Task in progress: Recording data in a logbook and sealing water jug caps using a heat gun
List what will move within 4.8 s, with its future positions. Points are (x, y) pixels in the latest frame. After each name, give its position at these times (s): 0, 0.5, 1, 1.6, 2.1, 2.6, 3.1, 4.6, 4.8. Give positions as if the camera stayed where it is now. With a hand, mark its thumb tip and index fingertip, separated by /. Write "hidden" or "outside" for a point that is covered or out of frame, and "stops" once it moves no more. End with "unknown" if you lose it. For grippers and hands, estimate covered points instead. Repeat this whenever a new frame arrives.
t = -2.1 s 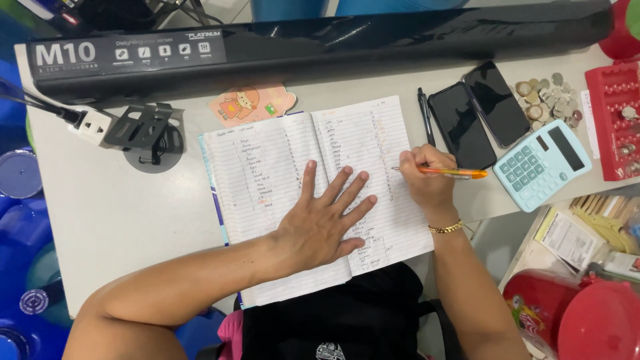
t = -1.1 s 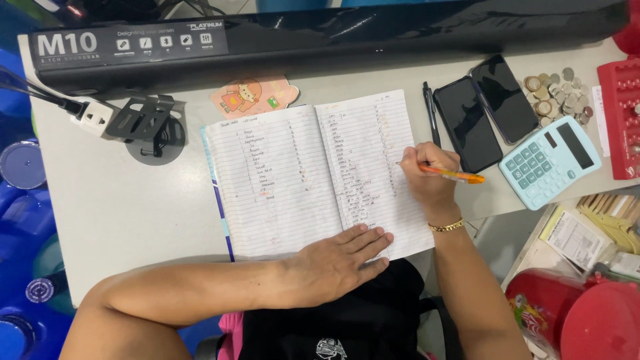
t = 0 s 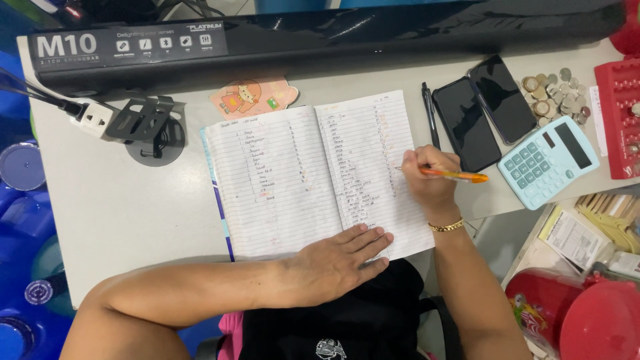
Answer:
orange pen: (447, 174) (450, 171) (452, 180) (447, 186) (449, 185) (459, 185) (450, 192) (450, 196) (450, 199)
right hand: (408, 150)/(419, 174) (412, 150)/(425, 173) (410, 159)/(425, 181) (410, 160)/(425, 184) (412, 158)/(427, 182) (416, 165)/(433, 186) (409, 166)/(425, 189) (412, 173)/(429, 199) (413, 172)/(431, 200)

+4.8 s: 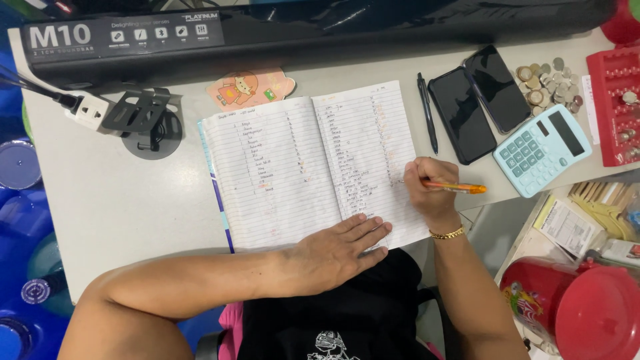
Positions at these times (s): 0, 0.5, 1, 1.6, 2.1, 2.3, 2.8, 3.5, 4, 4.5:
orange pen: (447, 186) (447, 184) (456, 293) (395, 311) (426, 323) (486, 285) (444, 244) (356, 143) (321, 109) (324, 109)
blue record book: (317, 172) (317, 172) (324, 184) (327, 184) (321, 176) (320, 173) (321, 165) (330, 169) (327, 166) (320, 165)
left hand: (357, 267)/(385, 251) (350, 273)/(382, 253) (332, 190)/(353, 154) (379, 214)/(332, 152) (278, 207)/(235, 160) (250, 222)/(214, 184) (248, 224)/(224, 192) (255, 231)/(218, 203) (259, 270)/(236, 266) (258, 281)/(229, 249)
right hand: (410, 160)/(428, 187) (413, 159)/(426, 188) (431, 248)/(437, 231) (351, 311)/(374, 255) (376, 311)/(388, 273) (485, 258)/(433, 213) (407, 224)/(422, 213) (344, 160)/(366, 181) (291, 177)/(301, 148) (303, 145)/(296, 115)

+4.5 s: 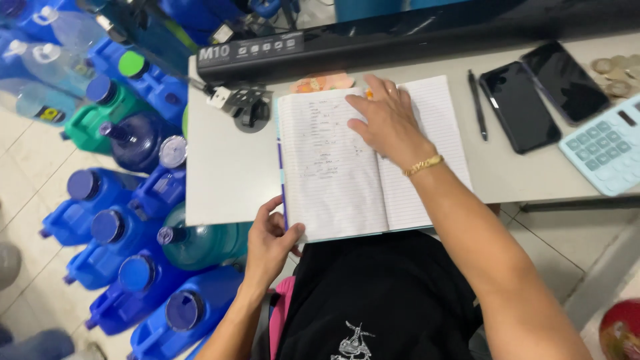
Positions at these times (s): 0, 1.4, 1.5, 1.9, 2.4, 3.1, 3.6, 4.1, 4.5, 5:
blue record book: (375, 160) (369, 144) (370, 142) (401, 133) (397, 140) (392, 150) (392, 150) (399, 159) (395, 153) (399, 129)
light blue calculator: (606, 148) outside outside outside outside hidden hidden hidden hidden hidden
left hand: (301, 225)/(285, 200) (427, 189)/(434, 164) (433, 192)/(436, 164) (494, 214)/(500, 189) outside unknown
right hand: (351, 124)/(348, 102) outside outside outside unknown

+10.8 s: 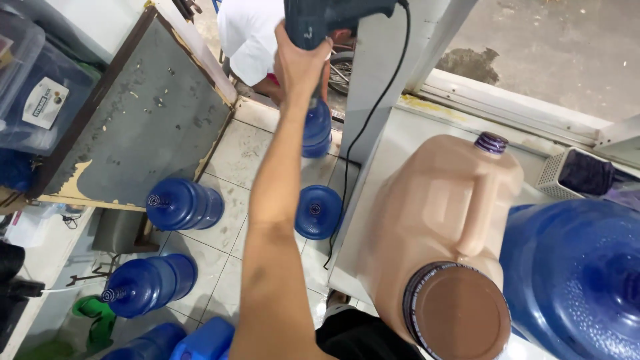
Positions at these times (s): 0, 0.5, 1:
dark heat gun: (320, 20) (281, 38) (255, 141)
left hand: (330, 43)/(296, 25) (300, 5)/outside (198, 196)/(222, 85)

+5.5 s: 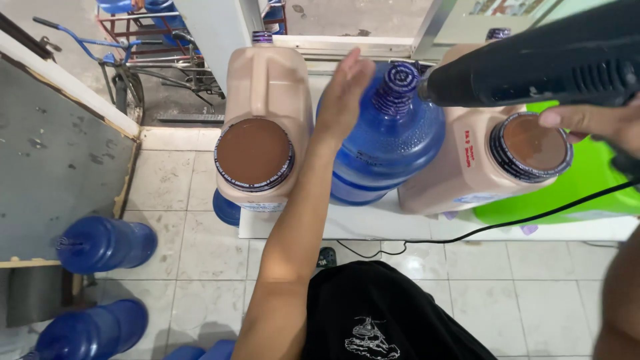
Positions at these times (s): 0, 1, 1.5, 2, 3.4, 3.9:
dark heat gun: (540, 65) (527, 147) (511, 157) (487, 166) outside (561, 294)
left hand: (375, 70)/(363, 49) (387, 55)/(397, 61) (398, 51)/(405, 69) (400, 51)/(406, 69) (445, 198)/(441, 197) (437, 215)/(428, 216)
right hand: (544, 126)/(581, 137) (499, 177)/(498, 195) (485, 186)/(478, 203) (466, 188)/(467, 199) (626, 317)/(595, 299) (561, 309)/(555, 299)

